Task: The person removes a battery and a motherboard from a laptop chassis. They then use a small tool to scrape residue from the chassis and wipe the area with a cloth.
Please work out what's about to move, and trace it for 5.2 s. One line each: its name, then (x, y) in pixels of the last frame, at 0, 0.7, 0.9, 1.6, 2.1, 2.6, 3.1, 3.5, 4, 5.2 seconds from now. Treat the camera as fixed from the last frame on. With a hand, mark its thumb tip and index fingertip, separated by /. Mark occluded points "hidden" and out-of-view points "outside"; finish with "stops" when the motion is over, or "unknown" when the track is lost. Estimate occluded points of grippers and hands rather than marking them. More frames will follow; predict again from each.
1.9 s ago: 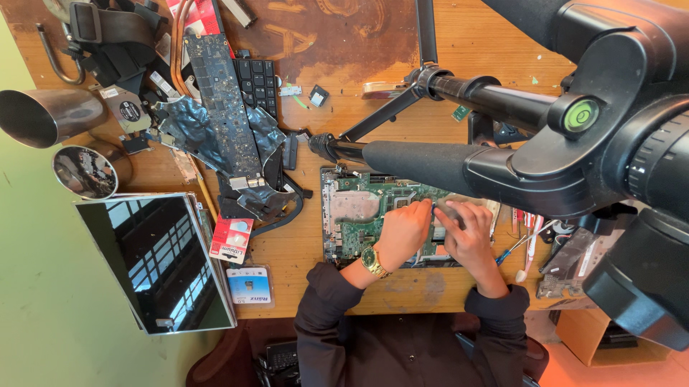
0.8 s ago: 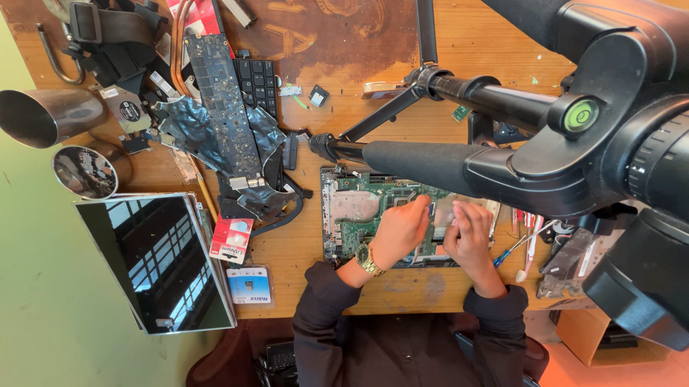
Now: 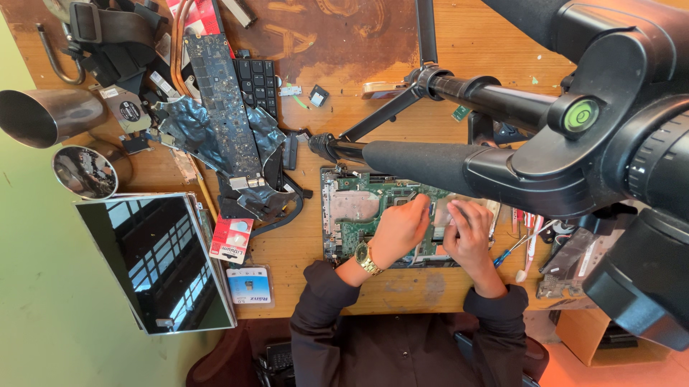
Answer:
white ribbon cable with blue ends: (418, 252) (418, 252) (418, 252) (418, 252) (418, 252) (423, 231) (421, 233) (420, 228) (426, 218) (425, 216)
left hand: (427, 212)/(425, 207) (407, 235)/(400, 229) (424, 251)/(424, 228) (414, 254)/(421, 228) (398, 259)/(419, 229) (417, 256)/(420, 232) (420, 253)/(417, 241) (420, 272)/(418, 237) (424, 212)/(412, 217) (427, 221)/(419, 214)
right hand: (455, 219)/(449, 203) (445, 224)/(438, 212) (443, 223)/(437, 211) (421, 260)/(424, 247) (431, 262)/(412, 254) (421, 257)/(421, 243) (428, 248)/(431, 250) (439, 234)/(441, 228) (436, 209)/(442, 213) (433, 206)/(440, 209)

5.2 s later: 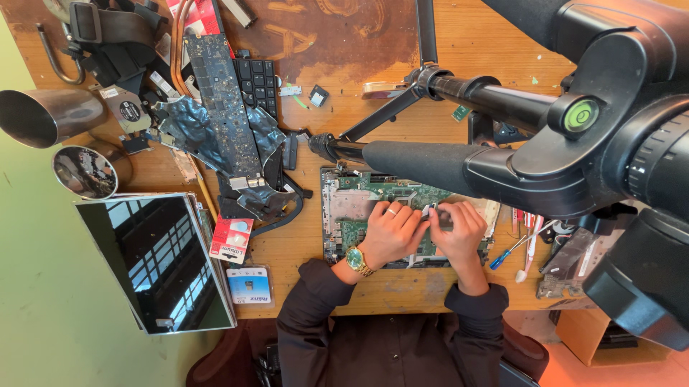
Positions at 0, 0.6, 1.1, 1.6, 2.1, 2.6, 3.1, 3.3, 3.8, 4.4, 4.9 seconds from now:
green motherboard: (396, 197) (396, 197) (396, 197) (396, 197) (396, 197) (396, 197) (396, 197) (407, 199) (414, 218) (469, 221) (458, 226)
white ribbon cable with blue ends: (424, 216) (424, 215) (424, 220) (424, 220) (423, 219) (424, 218) (421, 223) (416, 247) (461, 305) (423, 283) (436, 258)
left hand: (426, 221)/(418, 214) (423, 218)/(417, 217) (423, 218)/(415, 216) (423, 218)/(417, 216) (422, 218)/(415, 218) (423, 218)/(416, 219) (419, 220)/(412, 222) (421, 225)/(414, 227) (446, 307)/(448, 301) (453, 307)/(445, 304) (431, 248)/(445, 239)
right hand: (432, 207)/(440, 209) (433, 208)/(440, 209) (445, 226)/(442, 219) (437, 220)/(447, 224) (433, 208)/(440, 216) (431, 218)/(439, 221) (425, 222)/(438, 222) (427, 225)/(441, 226) (455, 222)/(457, 224) (527, 217)/(525, 203) (511, 223)/(504, 206)

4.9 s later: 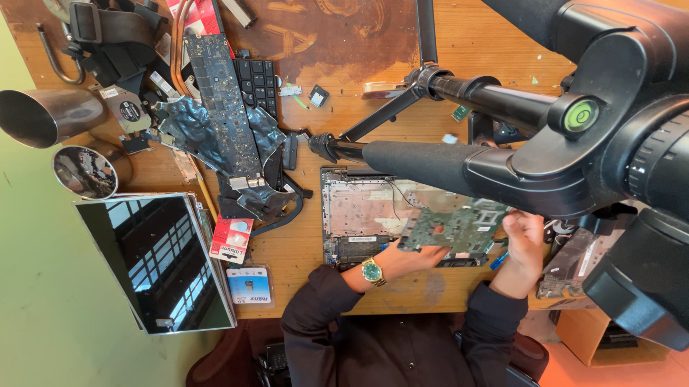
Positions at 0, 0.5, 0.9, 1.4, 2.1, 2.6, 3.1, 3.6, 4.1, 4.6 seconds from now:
green motherboard: (458, 226) (519, 247) (594, 256) stops
white ribbon cable with blue ends: (436, 257) (448, 236) (449, 246) (441, 218) (439, 233) (424, 234) (424, 234) (424, 234) (433, 236) (379, 220)
flat black battery with white label: (574, 256) (574, 256) (574, 256) (574, 256) (574, 256) (562, 256) (565, 256) (564, 263) (558, 277) (553, 327)
left hand: (431, 247)/(445, 239) (431, 243)/(436, 235) (443, 258)/(443, 243) (422, 238)/(435, 216) (423, 244)/(427, 237) (430, 270)/(427, 247) (430, 273)/(433, 244) (437, 277)/(439, 249) (413, 242)/(421, 229) (410, 239)/(421, 235)
right hand: (511, 223)/(503, 206) (560, 256)/(565, 248) (611, 289)/(612, 286) (605, 293)/(608, 287) (552, 264)/(560, 264) (536, 264)/(554, 263) (544, 259)/(564, 258) (547, 286)/(573, 271) (557, 295)/(589, 268) (543, 333)/(552, 299)

